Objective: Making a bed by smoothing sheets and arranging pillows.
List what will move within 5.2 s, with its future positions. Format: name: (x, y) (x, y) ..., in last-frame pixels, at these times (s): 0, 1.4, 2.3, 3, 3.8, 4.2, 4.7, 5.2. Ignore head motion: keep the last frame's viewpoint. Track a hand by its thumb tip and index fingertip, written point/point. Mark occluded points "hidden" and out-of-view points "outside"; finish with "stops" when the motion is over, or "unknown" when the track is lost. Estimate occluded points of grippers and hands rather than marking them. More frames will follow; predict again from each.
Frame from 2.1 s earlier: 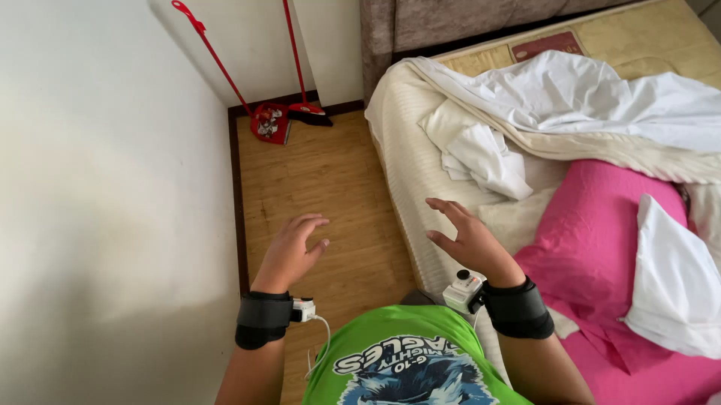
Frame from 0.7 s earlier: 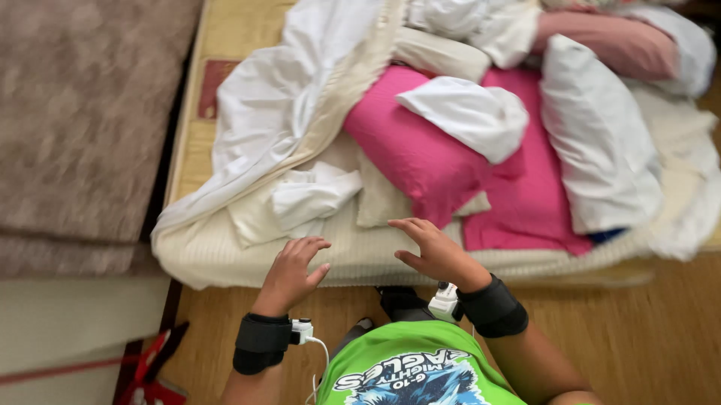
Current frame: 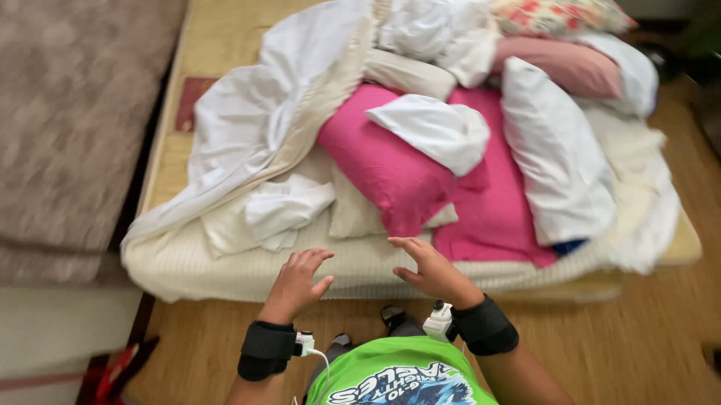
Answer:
left hand: (330, 280)/(330, 254) outside outside/(699, 392) outside outside outside outside outside
right hand: (394, 272)/(389, 239) (571, 398)/(531, 371) outside outside outside outside outside outside

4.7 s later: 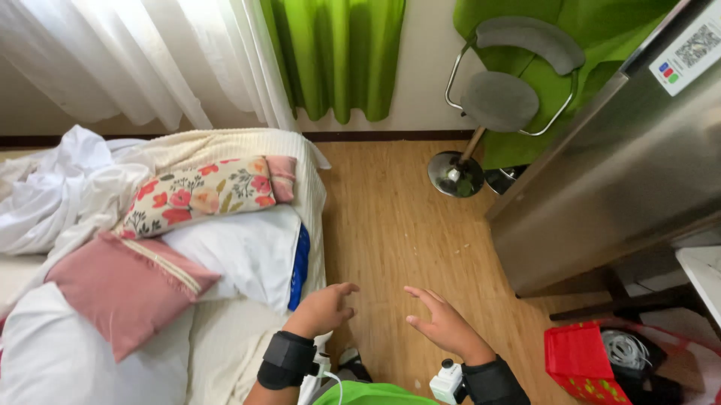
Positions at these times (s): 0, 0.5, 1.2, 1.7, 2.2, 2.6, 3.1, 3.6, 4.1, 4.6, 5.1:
left hand: (351, 315)/(354, 289) (345, 221)/(349, 201) (368, 112)/(365, 101) (324, 60)/(321, 51) (294, 41)/(286, 34) (283, 39)/(272, 37) (229, 56)/(217, 58) (173, 63)/(160, 65) (109, 76)/(95, 78) (22, 60)/(9, 64) outside
right hand: (410, 321)/(406, 290) (396, 220)/(394, 197) (402, 106)/(395, 90) (354, 56)/(346, 44) (313, 27)/(300, 18) (290, 20)/(273, 17) (229, 37)/(206, 31) (167, 44)/(141, 39) (95, 56)/(68, 52) (23, 44)/outside outside

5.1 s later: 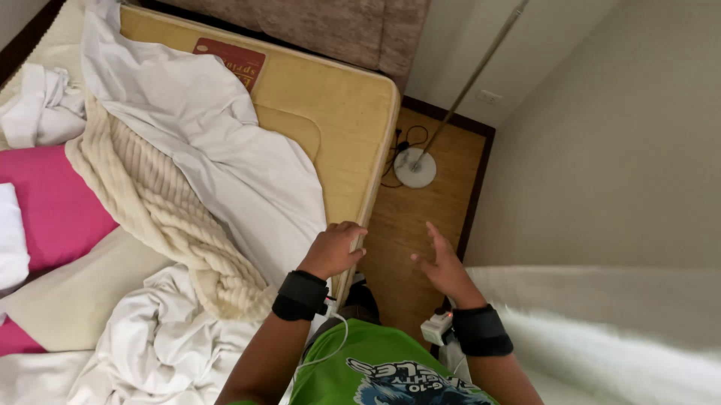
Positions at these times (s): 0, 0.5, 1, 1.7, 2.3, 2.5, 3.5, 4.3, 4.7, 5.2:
white bed sheet: (220, 141) (220, 141) (220, 141) (230, 147) (252, 153) (253, 150) (262, 145) (283, 125) (281, 126) (288, 121)
left hand: (362, 252)/(364, 232) (315, 188)/(309, 173) (317, 159)/(312, 152) (312, 160)/(307, 160) (345, 153)/(346, 155) (344, 154)/(348, 157) (347, 171)/(347, 170) (366, 134)/(363, 138) (375, 109)/(369, 94) (392, 91)/(385, 74)
right hand: (412, 257)/(429, 223) (354, 174)/(349, 145) (333, 131)/(318, 117) (326, 140)/(313, 132) (318, 153)/(315, 139) (323, 156)/(323, 159) (357, 132)/(356, 148) (398, 113)/(397, 119) (400, 99)/(398, 106) (401, 86)/(399, 93)

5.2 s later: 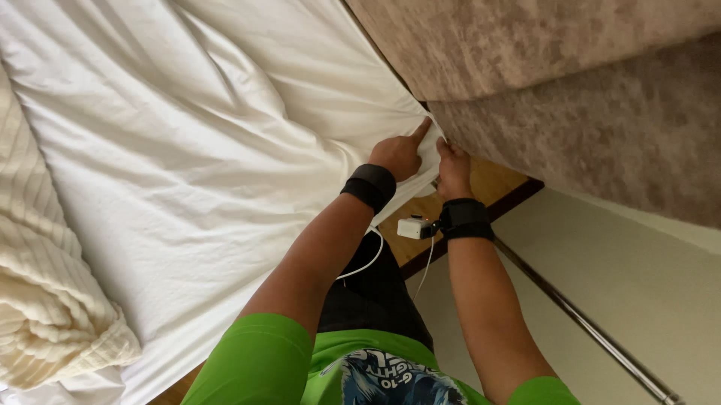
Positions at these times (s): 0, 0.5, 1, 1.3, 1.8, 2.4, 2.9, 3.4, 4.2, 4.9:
white bed sheet: (191, 146) (199, 144) (210, 147) (212, 156) (205, 185) (207, 194) (195, 164) (196, 145) (219, 186) (205, 203)
left hand: (412, 158)/(426, 114) (438, 140)/(434, 142) (399, 213)/(401, 192) (367, 235)/(364, 210) (318, 245)/(307, 246) (330, 263)/(329, 266) (342, 240)/(333, 239) (352, 237)/(349, 232) (297, 289)/(295, 279) (267, 307)/(262, 296)
right hand: (440, 139)/(434, 138) (457, 127)/(443, 122) (448, 133)/(451, 136) (435, 148)/(436, 146) (350, 219)/(350, 220) (373, 227)/(370, 235) (438, 126)/(442, 119) (451, 114)/(458, 111) (365, 226)/(368, 223) (318, 250)/(321, 251)

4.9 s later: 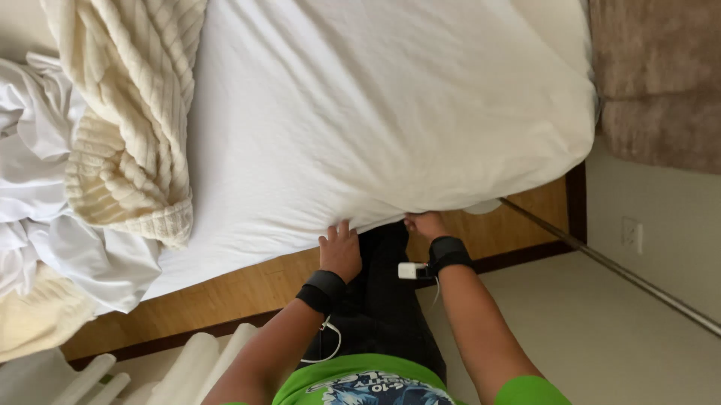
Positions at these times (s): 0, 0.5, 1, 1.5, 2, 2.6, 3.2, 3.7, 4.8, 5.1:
white bed sheet: (372, 113) (373, 88) (501, 42) stops
cream ribbed blanket: (135, 113) (135, 113) (135, 113) (144, 34) (209, 134) (251, 129) (294, 145) (315, 116) (358, 77) (355, 83)
left hand: (353, 247)/(349, 234) (344, 236)/(335, 222) (256, 215)/(244, 201) (136, 189)/(102, 162) (249, 283)/(264, 266) (276, 211)/(240, 171) (417, 242)/(411, 205) (508, 259)/(519, 241) (558, 112)/(578, 83) (566, 108)/(566, 101)
right hand: (405, 216)/(405, 218) (397, 221)/(401, 228) (322, 182)/(320, 166) (253, 187)/(253, 171) (245, 207)/(256, 191) (318, 245)/(330, 251) (417, 263)/(425, 214) (505, 228)/(510, 209) (589, 206)/(596, 205) (555, 171)/(563, 165)

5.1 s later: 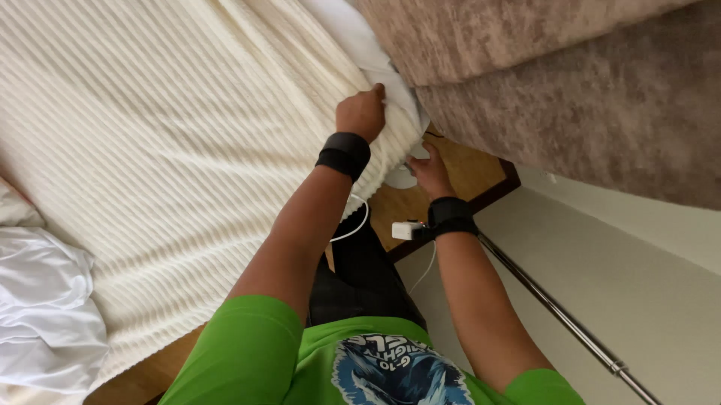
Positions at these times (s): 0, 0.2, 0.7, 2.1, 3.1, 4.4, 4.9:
cream ribbed blanket: (180, 146) (171, 147) (185, 143) (236, 168) (219, 174) (155, 247) (148, 261)
left hand: (378, 103)/(379, 95) (399, 116)/(400, 106) (419, 126)/(424, 116) (233, 283)/(236, 282) (233, 301)/(235, 302) (107, 363)/(113, 357) (78, 374)/(85, 372)
right hand: (408, 156)/(422, 143) (410, 150)/(413, 152) (463, 142)/(475, 131) (324, 221)/(331, 216) (310, 235)/(318, 240) (188, 310)/(202, 300) (204, 289)/(209, 282)

